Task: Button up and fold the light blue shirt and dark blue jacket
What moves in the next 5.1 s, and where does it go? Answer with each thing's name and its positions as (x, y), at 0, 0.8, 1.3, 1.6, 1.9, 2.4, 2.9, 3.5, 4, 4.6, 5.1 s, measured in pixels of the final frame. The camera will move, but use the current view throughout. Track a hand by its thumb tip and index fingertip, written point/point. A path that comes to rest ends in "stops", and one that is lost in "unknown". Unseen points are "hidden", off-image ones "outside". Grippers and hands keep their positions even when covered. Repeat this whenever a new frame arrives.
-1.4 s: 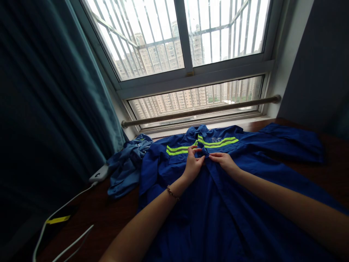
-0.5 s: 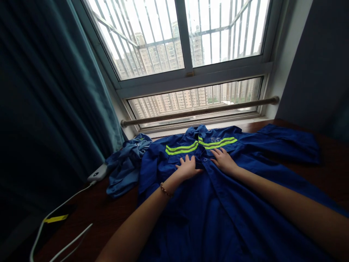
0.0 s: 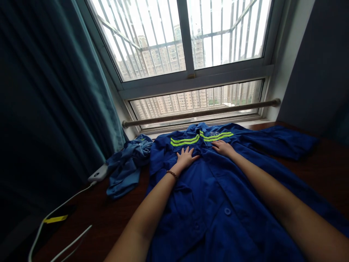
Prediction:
left hand: (199, 156)/(194, 149) (217, 177)/(216, 176) (217, 179)/(218, 176) (217, 170)/(215, 168) (215, 165)/(212, 162) (217, 165)/(213, 163) (213, 160)/(212, 160) (211, 164)/(212, 161) (213, 164)/(213, 161) (214, 164)/(215, 154) (212, 161)/(212, 160)
right hand: (213, 147)/(212, 144) (226, 170)/(223, 170) (223, 163)/(223, 163) (229, 167)/(223, 160) (226, 165)/(219, 157) (216, 159)/(214, 157) (216, 159)/(215, 156) (216, 156)/(215, 155) (216, 157)/(214, 152) (214, 160)/(212, 156) (214, 157)/(214, 155)

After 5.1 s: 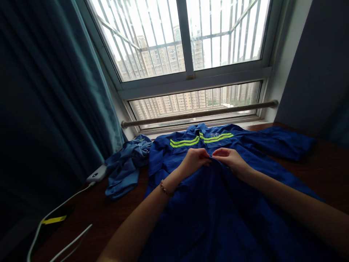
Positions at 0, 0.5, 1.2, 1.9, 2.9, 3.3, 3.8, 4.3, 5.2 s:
dark blue jacket with reflective stripes: (215, 178) (216, 178) (216, 179) (215, 179) (219, 184) stops
left hand: (211, 162)/(210, 160) (211, 164)/(210, 166) (211, 166)/(212, 166) (204, 159)/(205, 160) (217, 182)/(213, 180) (216, 178)/(212, 175) (214, 178)/(213, 175) (211, 174)/(213, 173) (211, 176)/(212, 174)
right hand: (213, 158)/(213, 156) (214, 158)/(217, 156) (216, 161)/(220, 157) (227, 179)/(224, 177) (220, 169)/(223, 168) (221, 168)/(220, 167) (223, 169)/(220, 163) (223, 164)/(221, 166) (223, 169)/(217, 163)

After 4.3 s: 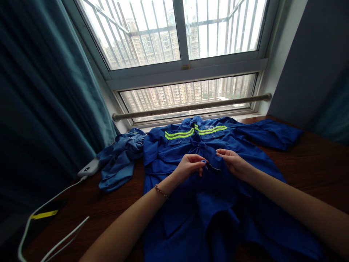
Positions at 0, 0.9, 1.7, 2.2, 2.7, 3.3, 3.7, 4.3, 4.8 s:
left hand: (206, 164)/(207, 163) (206, 165)/(207, 163) (208, 165)/(208, 164) (208, 164)/(205, 161) (208, 166)/(210, 159) (209, 168)/(211, 161) (210, 171)/(211, 161) (210, 171)/(210, 167) (208, 172)/(208, 175)
right hand: (217, 155)/(215, 156) (217, 158)/(211, 153) (215, 162)/(213, 156) (216, 159)/(212, 153) (217, 159)/(214, 152) (214, 163)/(212, 156) (212, 167)/(211, 159) (211, 168)/(211, 162) (211, 167)/(210, 168)

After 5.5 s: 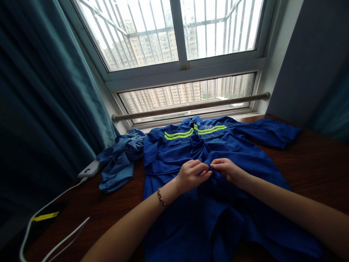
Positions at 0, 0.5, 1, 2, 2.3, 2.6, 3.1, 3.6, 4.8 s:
left hand: (207, 174)/(210, 175) (203, 169)/(207, 166) (206, 165)/(207, 164) (221, 190)/(222, 176) (223, 188)/(224, 175) (215, 173)/(212, 174) (218, 175)/(216, 166) (215, 171)/(212, 167) (213, 172)/(211, 164)
right hand: (210, 166)/(212, 168) (214, 158)/(217, 163) (218, 171)/(215, 169) (220, 152)/(219, 152) (220, 152)/(219, 153) (221, 150)/(221, 151) (220, 156)/(220, 152) (216, 161)/(215, 158) (215, 169)/(213, 165)

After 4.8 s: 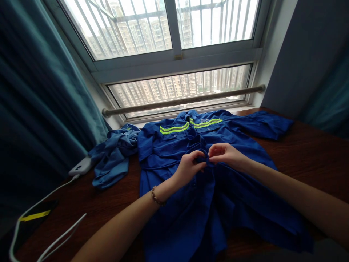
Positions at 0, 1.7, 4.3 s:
left hand: (209, 164)/(207, 157) (205, 181)/(206, 187) (196, 131)/(192, 124)
right hand: (211, 161)/(209, 157) (211, 166)/(213, 166) (221, 233)/(208, 209)

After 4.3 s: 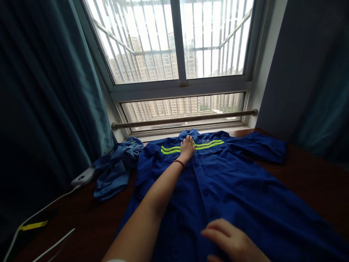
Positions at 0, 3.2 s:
dark blue jacket with reflective stripes: (205, 186) (200, 178)
left hand: (196, 148)/(192, 141) (182, 145)/(180, 144)
right hand: (214, 247)/(203, 222) (222, 144)/(222, 140)

